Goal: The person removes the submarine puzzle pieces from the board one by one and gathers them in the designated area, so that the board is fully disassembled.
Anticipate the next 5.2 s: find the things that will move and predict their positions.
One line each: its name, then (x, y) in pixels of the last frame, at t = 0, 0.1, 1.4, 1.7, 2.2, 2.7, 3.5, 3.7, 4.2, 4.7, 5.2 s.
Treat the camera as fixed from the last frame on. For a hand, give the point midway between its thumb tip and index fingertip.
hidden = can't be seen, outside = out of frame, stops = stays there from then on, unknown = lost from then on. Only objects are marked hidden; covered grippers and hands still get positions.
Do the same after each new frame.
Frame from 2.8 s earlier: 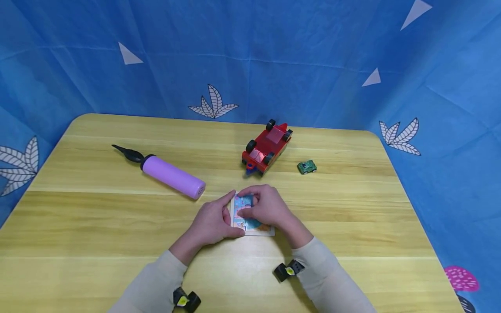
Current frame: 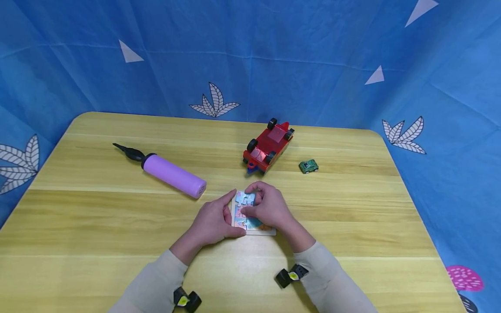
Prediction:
blue and purple corner puzzle piece: (243, 197) (244, 197) (255, 200) (265, 200) (283, 198) (288, 195) stops
right hand: (246, 201) (246, 200) (259, 201) (269, 201) (286, 198) (292, 195) (291, 195) (290, 194) (277, 197) (265, 199) (257, 202)

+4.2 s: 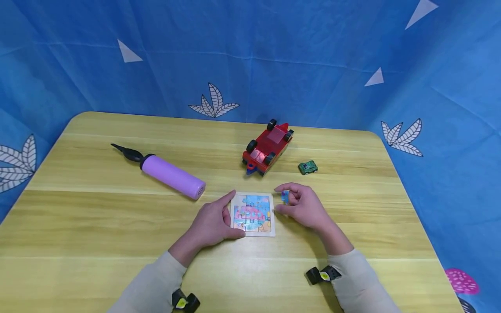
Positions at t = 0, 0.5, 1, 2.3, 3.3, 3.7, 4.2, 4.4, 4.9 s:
right hand: (277, 198) (264, 200) (256, 203) (256, 206) stops

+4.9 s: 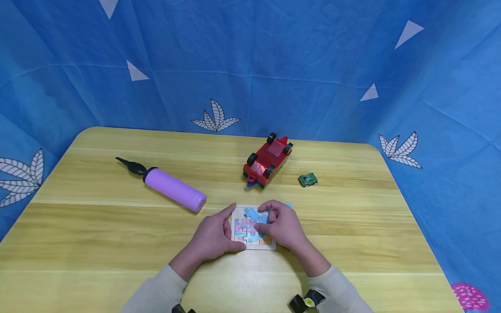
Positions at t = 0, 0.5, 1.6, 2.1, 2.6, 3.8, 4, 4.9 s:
light blue edge puzzle piece: (253, 214) (253, 214) (272, 224) (289, 219) (302, 211) stops
right hand: (258, 218) (254, 219) (276, 225) (294, 221) (305, 213) (307, 208) (307, 208) (296, 214)

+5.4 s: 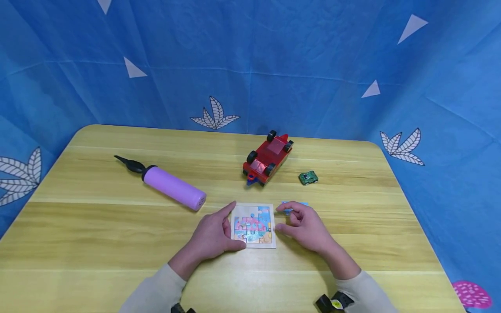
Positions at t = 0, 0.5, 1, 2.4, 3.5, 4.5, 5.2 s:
blue corner puzzle piece with pink spot: (265, 211) (265, 211) (265, 211) (262, 216) (266, 219) (291, 223) (311, 220)
right hand: (278, 218) (263, 219) (262, 220) (264, 217) (267, 221) (292, 225) (312, 222)

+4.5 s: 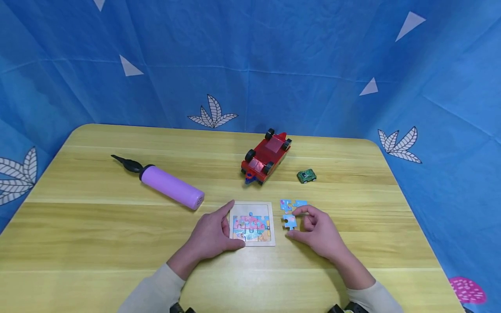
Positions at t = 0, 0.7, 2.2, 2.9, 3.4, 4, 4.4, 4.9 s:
blue corner puzzle piece with pink spot: (290, 222) (309, 219) (318, 206) stops
right hand: (291, 223) (310, 220) (319, 207) (318, 207) (314, 209) (293, 212) (278, 214) (258, 216)

